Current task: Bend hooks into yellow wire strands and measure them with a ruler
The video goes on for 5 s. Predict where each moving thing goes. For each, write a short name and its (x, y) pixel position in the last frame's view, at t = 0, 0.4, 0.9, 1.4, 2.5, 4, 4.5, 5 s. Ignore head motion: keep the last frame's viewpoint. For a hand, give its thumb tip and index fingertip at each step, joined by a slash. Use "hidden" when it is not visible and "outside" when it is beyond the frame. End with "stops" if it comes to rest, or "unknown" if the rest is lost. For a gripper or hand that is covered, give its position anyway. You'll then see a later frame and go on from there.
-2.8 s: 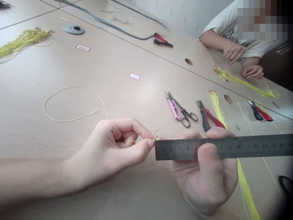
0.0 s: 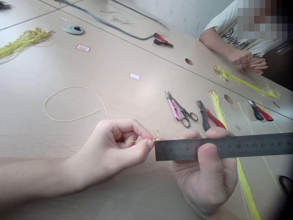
steel ruler: (225, 147) (225, 147) (225, 147) (225, 147) (225, 147) (189, 112) hidden hidden
yellow wire strand with hook: (80, 87) (80, 87) (80, 87) (80, 86) (80, 87) (68, 78) (60, 78) (53, 80)
left hand: (152, 143)/(150, 149) (151, 144)/(148, 152) (151, 143)/(147, 151) (150, 142)/(148, 148) (153, 143)/(149, 151) (143, 112)/(137, 127) (147, 114)/(139, 129) (147, 113)/(140, 127)
right hand: (205, 142)/(215, 135) (205, 142)/(217, 135) (205, 142)/(214, 135) (203, 142)/(215, 135) (204, 142)/(208, 135) (164, 135)/(155, 148) unknown

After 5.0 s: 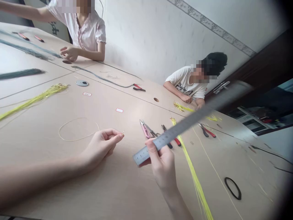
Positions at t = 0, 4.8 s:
steel ruler: (188, 124) (126, 138)
left hand: (124, 132)/(121, 141) (124, 205)/(126, 193)
right hand: (147, 141)/(144, 147) (126, 133)/(124, 131)

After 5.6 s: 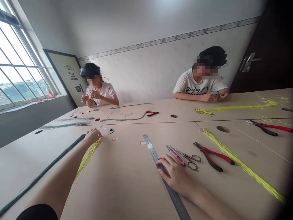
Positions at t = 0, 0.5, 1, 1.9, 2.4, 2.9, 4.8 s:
steel ruler: (161, 168) (161, 168) (161, 167) (162, 152) (162, 153) (161, 152) (157, 151)
left hand: (102, 135)/(101, 134) (104, 135)/(103, 134) (101, 121)/(98, 120) unknown
right hand: (160, 168)/(156, 166) (161, 168)/(156, 165) (160, 166)/(155, 158) (159, 175)/(160, 173) (160, 178)/(158, 172) (160, 181)/(158, 171) (162, 173)/(165, 182)

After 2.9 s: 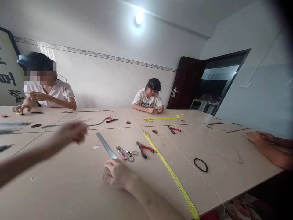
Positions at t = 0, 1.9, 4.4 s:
yellow wire strand with hook: hidden (57, 181) (103, 188)
right hand: (102, 177)/(103, 170) (103, 167)/(105, 175) (127, 141)/(124, 142)

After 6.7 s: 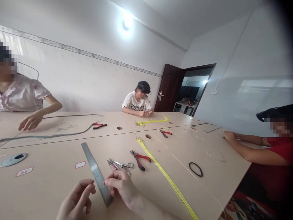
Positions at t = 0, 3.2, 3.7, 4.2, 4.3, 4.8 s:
yellow wire strand with hook: (103, 191) (100, 189) (101, 189) (99, 193) (100, 193) outside
right hand: (104, 182)/(105, 185) (97, 194)/(100, 190) (96, 195)/(99, 190) (102, 188)/(100, 192) (101, 188)/(100, 193) (102, 189)/(101, 196)

